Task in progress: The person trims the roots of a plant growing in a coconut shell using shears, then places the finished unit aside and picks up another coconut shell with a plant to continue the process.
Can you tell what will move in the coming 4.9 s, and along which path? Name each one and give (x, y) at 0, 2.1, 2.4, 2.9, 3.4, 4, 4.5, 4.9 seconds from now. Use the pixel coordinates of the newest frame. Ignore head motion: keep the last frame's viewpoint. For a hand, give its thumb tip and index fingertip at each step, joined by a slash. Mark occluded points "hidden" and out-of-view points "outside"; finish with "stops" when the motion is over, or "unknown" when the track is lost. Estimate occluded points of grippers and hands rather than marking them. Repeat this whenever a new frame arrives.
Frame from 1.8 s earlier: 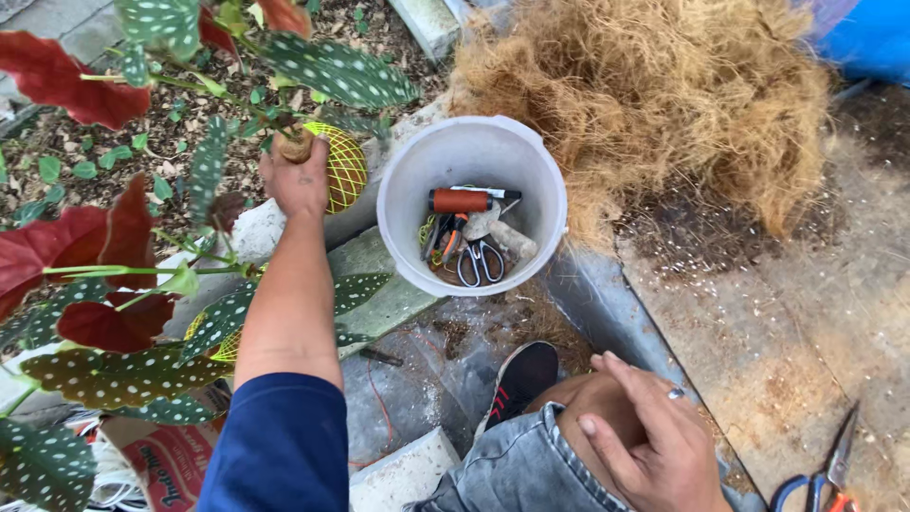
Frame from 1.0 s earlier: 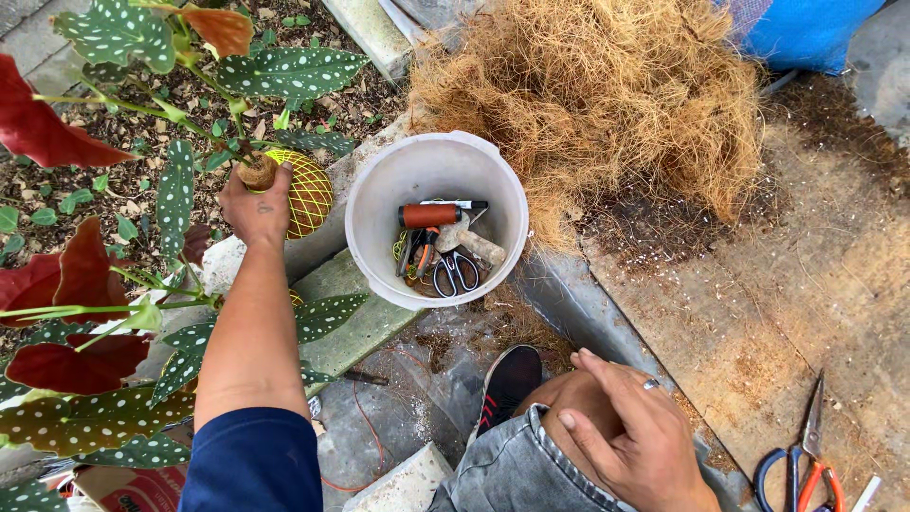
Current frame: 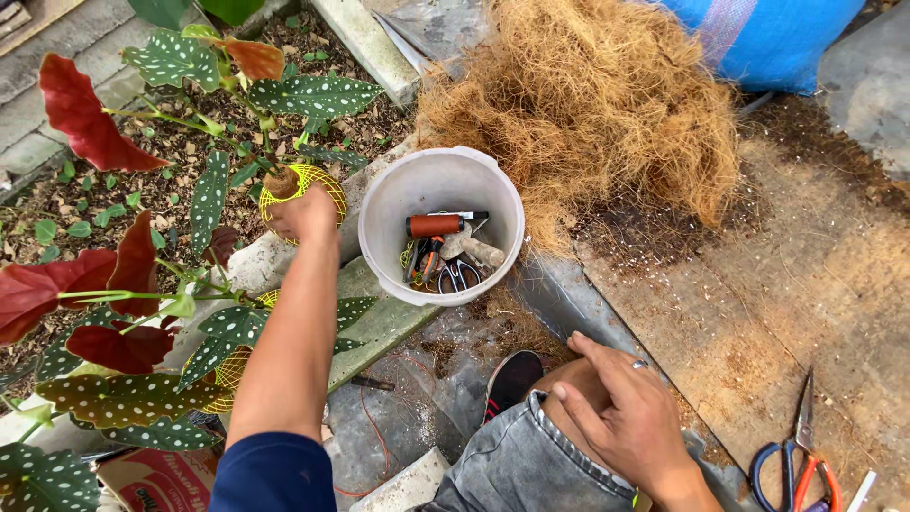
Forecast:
left hand: (319, 184)/(262, 206) (591, 448)/(615, 350) (500, 376)/(517, 346) (536, 371)/(557, 300) (708, 477)/(771, 403) (550, 382)/(589, 338) (522, 377)/(552, 334) (577, 388)/(604, 330)

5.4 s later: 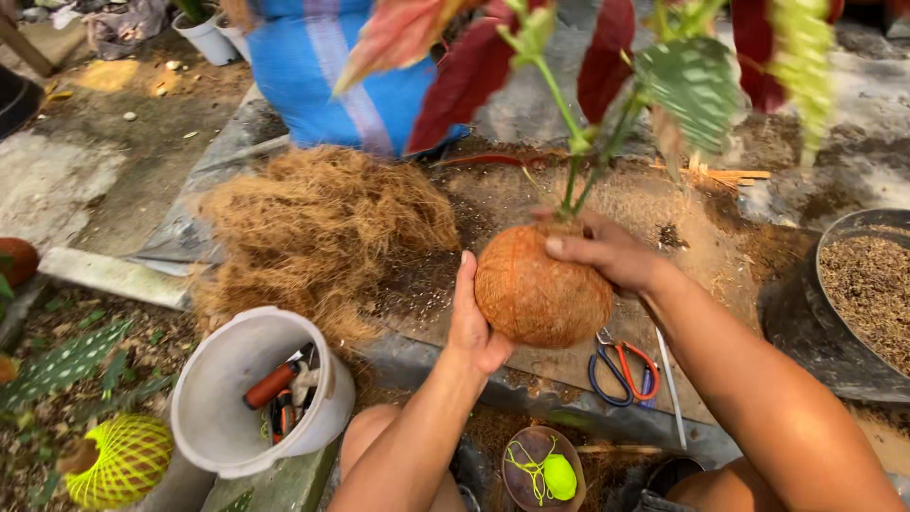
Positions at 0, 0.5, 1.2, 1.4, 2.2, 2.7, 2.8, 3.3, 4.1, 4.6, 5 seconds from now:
brown coconut-fiber ball with begonia: (543, 284) (481, 240) (557, 269) (568, 283) (549, 288) (555, 316) (558, 316) (546, 300) (556, 334) (559, 335) (550, 326)
left hand: (462, 251)/(524, 247) (419, 229)/(463, 210) (514, 243)/(531, 235) (555, 250)/(534, 251) (483, 260)/(513, 254) (495, 267)/(509, 273) (502, 269)/(512, 278) (470, 258)/(506, 254) (494, 264)/(521, 272) (538, 287)/(533, 272) (505, 267)/(527, 273)
right hand: (550, 244)/(530, 218) (498, 288)/(537, 186) (616, 228)/(586, 228) (632, 241)/(608, 246) (581, 297)/(615, 250) (622, 279)/(592, 276) (621, 281)/(593, 280) (624, 283)/(600, 264) (613, 297)/(575, 268) (608, 281)/(567, 277) (638, 268)/(567, 264)

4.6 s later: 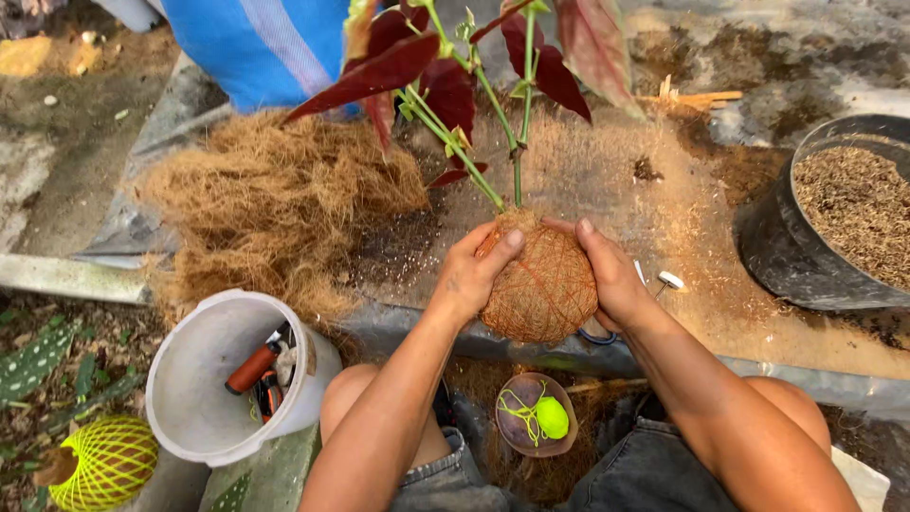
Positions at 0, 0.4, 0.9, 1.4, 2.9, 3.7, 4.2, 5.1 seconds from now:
brown coconut-fiber ball with begonia: (537, 282) (526, 274) (543, 278) (534, 275) (533, 263) (541, 266) (526, 243) (531, 272)
left hand: (514, 236)/(508, 221) (477, 219)/(501, 223) (463, 217)/(503, 215) (445, 220)/(518, 220) (494, 231)/(491, 206) (506, 230)/(500, 207) (451, 212)/(498, 203) (478, 215)/(504, 202)
right hand: (585, 221)/(543, 223) (613, 203)/(542, 209) (618, 201)/(541, 215) (618, 220)/(568, 201) (573, 223)/(567, 203) (573, 241)/(581, 202) (602, 217)/(568, 187) (560, 313)/(566, 201)

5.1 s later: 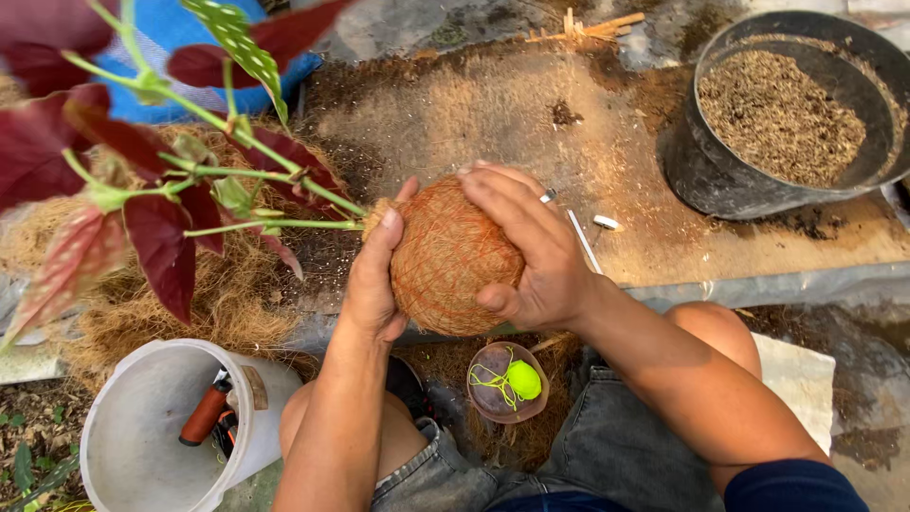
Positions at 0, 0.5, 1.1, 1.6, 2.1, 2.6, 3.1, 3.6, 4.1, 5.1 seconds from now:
brown coconut-fiber ball with begonia: (455, 256) (418, 229) (391, 202) (465, 216) (498, 218) (399, 202) (387, 202) (394, 205) (397, 206) (405, 209)
white bottle cap with nail: (606, 222) (606, 222) hidden hidden hidden (506, 194) (499, 245) (522, 248) (515, 252) (507, 255)
left hand: (387, 207)/(421, 183) (332, 191)/(378, 186) (296, 173)/(358, 151) (383, 179)/(435, 157) (429, 186)/(450, 184) (306, 171)/(342, 150) (295, 178)/(339, 147) (301, 180)/(348, 152) (304, 182)/(355, 154) (312, 181)/(368, 159)
right hand: (481, 300)/(469, 176) (597, 113)/(595, 94) (603, 203)/(606, 197) (501, 197)/(473, 193) (547, 186)/(529, 175) (512, 175)/(509, 171) (492, 226)/(481, 230) (483, 241)/(486, 235) (473, 243)/(480, 234) (485, 242)/(495, 232)

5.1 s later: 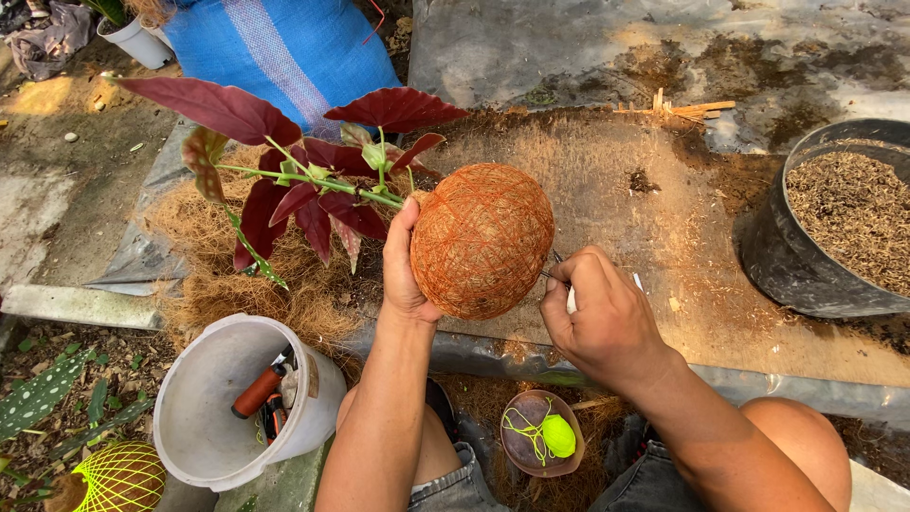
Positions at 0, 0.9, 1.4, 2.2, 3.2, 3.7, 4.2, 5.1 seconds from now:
brown coconut-fiber ball with begonia: (481, 240) (495, 243) (495, 244) (498, 272) (498, 276) (508, 276) (516, 270) (614, 201)
white bottle cap with nail: (572, 299) (571, 301) (572, 278) (562, 335) (545, 320) (556, 328) (549, 326) (586, 279)
left hand: (407, 201)/(457, 191) (431, 202)/(459, 198) (434, 198)/(463, 196) (441, 219)/(477, 212) (445, 224)/(478, 216) (451, 219)/(490, 218) (480, 207)/(499, 209) (615, 290)/(539, 219)
right hand: (552, 283)/(563, 276) (556, 279)/(560, 271) (551, 276)/(560, 269) (571, 352)/(555, 210) (548, 328)/(553, 224) (561, 334)/(568, 220) (600, 263)/(557, 216) (720, 189)/(632, 168)

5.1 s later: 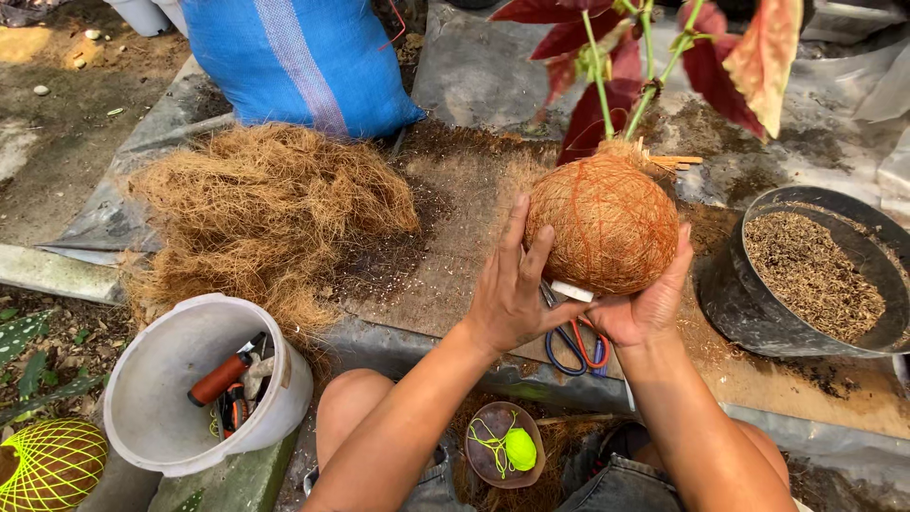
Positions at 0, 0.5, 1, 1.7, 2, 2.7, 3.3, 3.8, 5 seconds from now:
brown coconut-fiber ball with begonia: (601, 225) (592, 236) (586, 257) (591, 271) (600, 275) (594, 275) (543, 275) (519, 281) (513, 269)
white bottle cap with nail: (572, 292) (563, 305) (555, 328) (550, 334) (557, 340) (557, 343) (507, 349) hidden hidden
left hand: (594, 307)/(539, 229) (593, 322)/(532, 238) (566, 343)/(514, 248) (553, 341)/(548, 276) (561, 360)/(520, 243) (554, 363)/(527, 245) (499, 291)/(463, 208) (475, 249)/(483, 251) (488, 250)/(478, 246)
right hand: (694, 225)/(617, 200) (687, 231)/(609, 204) (690, 254)/(614, 218) (690, 247)/(597, 222) (705, 254)/(624, 221) (673, 248)/(609, 222) (638, 258)/(559, 227) (556, 237)/(537, 237) (540, 244)/(538, 237)

